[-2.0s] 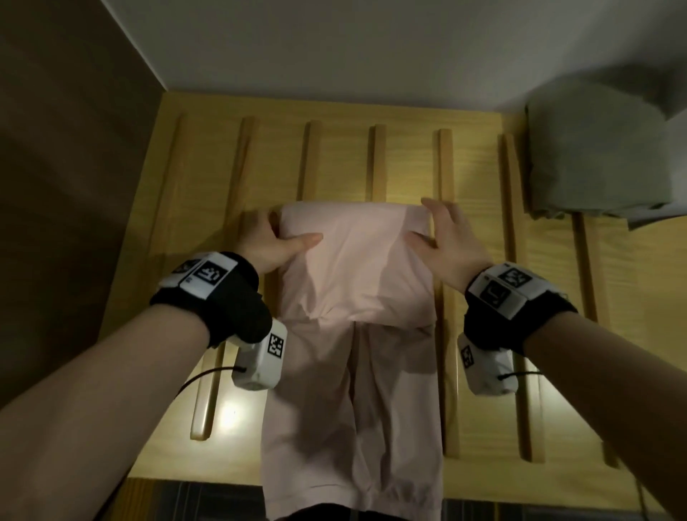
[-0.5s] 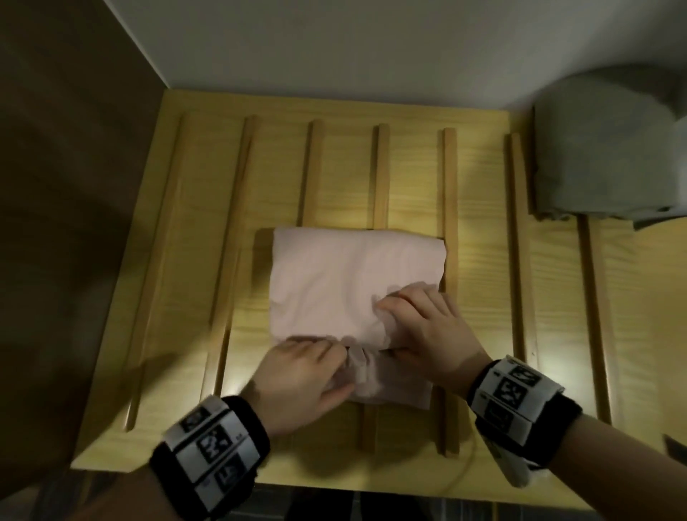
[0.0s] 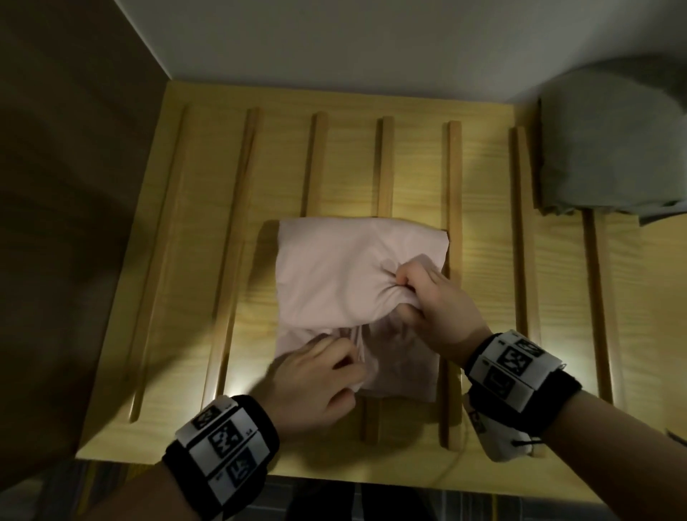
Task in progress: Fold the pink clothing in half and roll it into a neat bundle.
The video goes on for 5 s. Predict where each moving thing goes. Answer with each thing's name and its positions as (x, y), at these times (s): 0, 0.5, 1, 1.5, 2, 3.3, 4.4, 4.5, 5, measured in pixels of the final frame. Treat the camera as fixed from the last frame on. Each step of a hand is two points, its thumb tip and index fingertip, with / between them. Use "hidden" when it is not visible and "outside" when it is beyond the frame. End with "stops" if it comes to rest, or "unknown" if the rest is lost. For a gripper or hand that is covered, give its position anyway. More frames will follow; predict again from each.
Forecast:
pink garment: (356, 303) (361, 306) (358, 307) (361, 294) (372, 293) (375, 365) (643, 130) (655, 122) (627, 141)
left hand: (349, 392)/(357, 382) (318, 353)/(317, 358) (329, 245)/(317, 207) (335, 256)/(323, 237) (326, 331)/(331, 308) (369, 360)/(368, 322) (644, 111)/(615, 109) (658, 97)/(632, 101) (635, 123)/(545, 128)
right hand: (398, 306)/(399, 289) (391, 347)/(393, 323) (406, 258)/(415, 225) (403, 237)/(415, 226) (430, 326)/(441, 308) (453, 368)/(453, 332) (578, 312)/(607, 269) (577, 314)/(603, 270) (577, 314)/(597, 269)

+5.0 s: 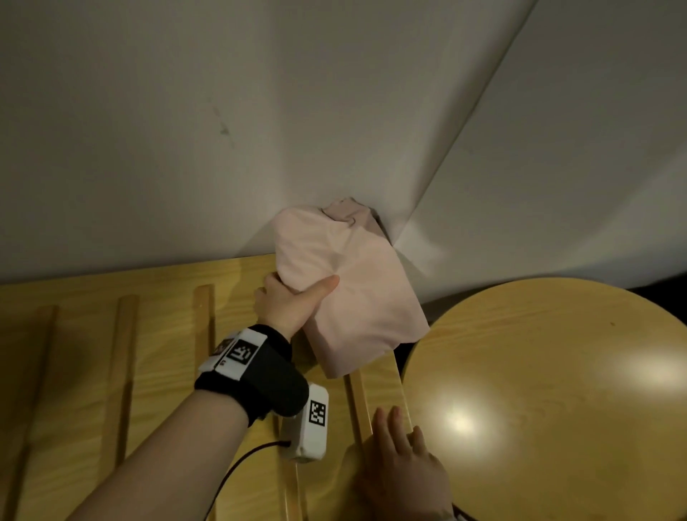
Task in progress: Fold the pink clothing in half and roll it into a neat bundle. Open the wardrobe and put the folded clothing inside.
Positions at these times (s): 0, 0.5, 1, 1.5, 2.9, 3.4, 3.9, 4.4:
pink garment: (349, 285) (354, 283) (360, 292) (215, 364) hidden hidden hidden hidden
folded green garment: hidden hidden (325, 364) (223, 461) hidden hidden hidden hidden
left hand: (336, 278)/(290, 277) (344, 280)/(330, 279) (347, 293)/(334, 292) (178, 387)/(183, 351) unknown
right hand: (352, 468)/(371, 402) (349, 473)/(376, 405) (358, 474)/(375, 406) (386, 458)/(373, 436) unknown

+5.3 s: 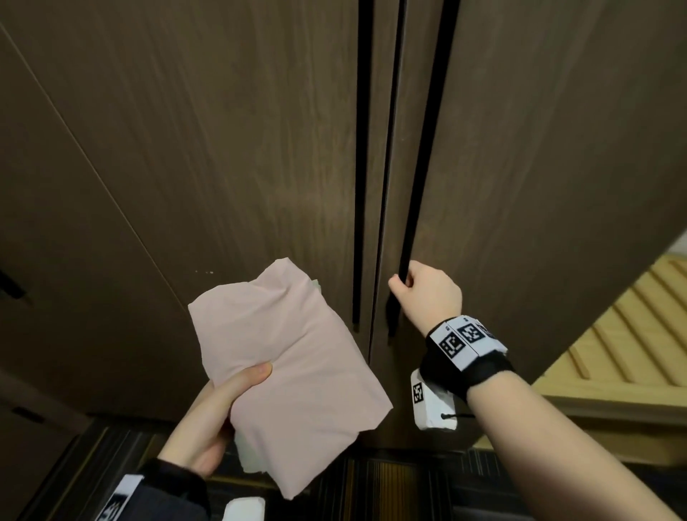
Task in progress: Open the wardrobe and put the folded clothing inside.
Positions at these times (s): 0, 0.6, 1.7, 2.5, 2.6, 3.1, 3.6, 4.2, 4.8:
pink garment: (288, 371) (319, 458) outside (242, 404) (219, 392) (218, 365) (228, 380) (128, 495) outside
folded green garment: (250, 453) outside outside (172, 510) (152, 495) (168, 458) (203, 484) outside outside
wooden wardrobe door with black handle: (515, 215) (588, 274) outside (529, 362) stops
wooden wardrobe door with black handle: (225, 172) (225, 172) (225, 172) (225, 172) (225, 172) (225, 172) (270, 188) (286, 214) (186, 249)
left hand: (270, 371)/(270, 348) (304, 482)/(294, 424) outside/(438, 474) (216, 416)/(224, 366) (196, 408)/(204, 358) (197, 370)/(195, 339) (216, 391)/(188, 367) outside/(88, 474) outside
right hand: (394, 272)/(409, 289) (473, 413)/(515, 448) outside (441, 435)/(410, 432) (411, 407)/(380, 410) (374, 307)/(377, 265) (364, 263)/(369, 232) (337, 315)/(355, 312) (154, 493)/(190, 471)

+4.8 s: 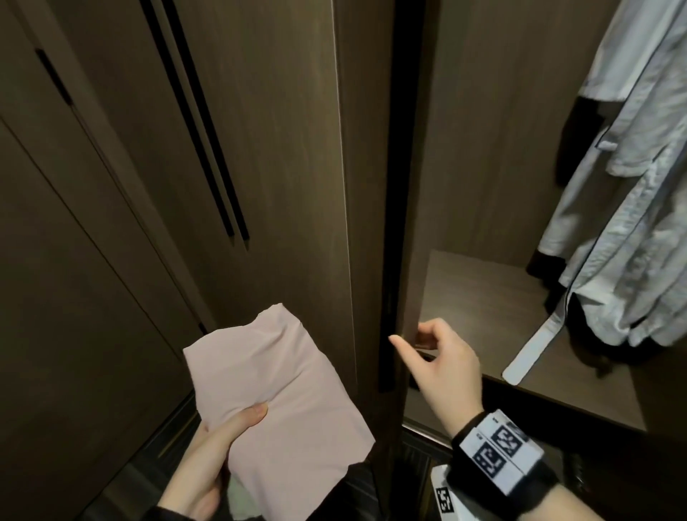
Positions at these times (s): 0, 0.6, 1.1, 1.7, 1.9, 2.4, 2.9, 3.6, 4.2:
pink garment: (279, 410) (221, 464) (295, 470) (428, 359) (452, 336) (451, 299) (440, 298) (431, 304) (428, 310)
folded green garment: (243, 498) outside (301, 482) (392, 412) (420, 384) (433, 341) hidden hidden hidden
wooden wardrobe door with black handle: (389, 215) (306, 217) (284, 238) (284, 238) (284, 238) (284, 238) hidden hidden hidden
left hand: (268, 413)/(249, 388) (204, 470)/(198, 442) (283, 491)/(272, 442) (423, 351)/(408, 337) (448, 330)/(436, 319) (450, 292)/(432, 292) (439, 285)/(429, 284) (425, 297)/(407, 298) (421, 319)/(409, 320)
right hand: (390, 340)/(408, 337) (309, 405)/(283, 380) (348, 401)/(332, 396) (455, 358)/(457, 345) (476, 332)/(477, 328) (493, 316)/(491, 315) (457, 297)/(467, 293) (441, 287)/(449, 276) (430, 292)/(426, 281)

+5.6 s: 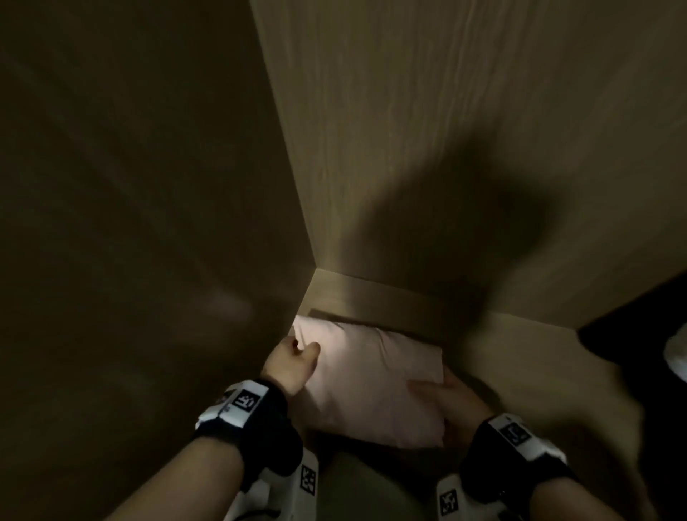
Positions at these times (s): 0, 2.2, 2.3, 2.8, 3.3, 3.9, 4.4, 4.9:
pink garment: (368, 381) (363, 359) stops
folded green garment: (370, 489) hidden outside (376, 485) (396, 385) (356, 291) (349, 294) (351, 295)

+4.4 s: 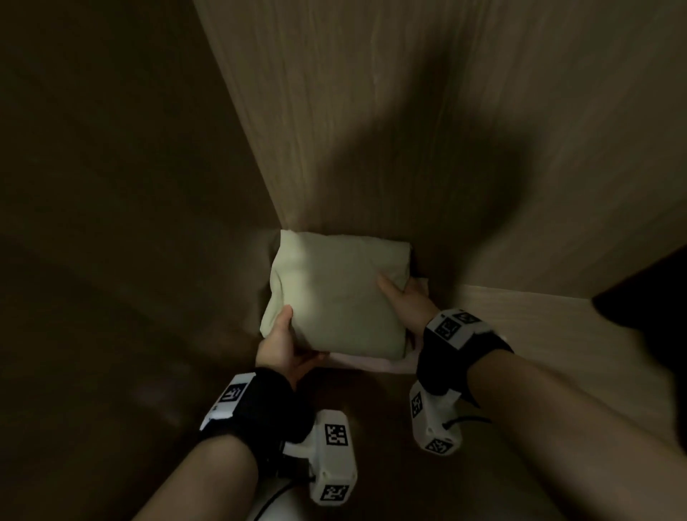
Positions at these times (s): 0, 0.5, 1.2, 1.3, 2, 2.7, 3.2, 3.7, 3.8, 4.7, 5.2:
left hand: (291, 302)/(292, 319) (344, 304)/(336, 260) (349, 285)/(331, 250) (338, 288)/(319, 251) outside unknown
right hand: (374, 271)/(392, 264) (383, 285)/(406, 249) (375, 299)/(374, 260) (392, 302)/(391, 263) outside unknown

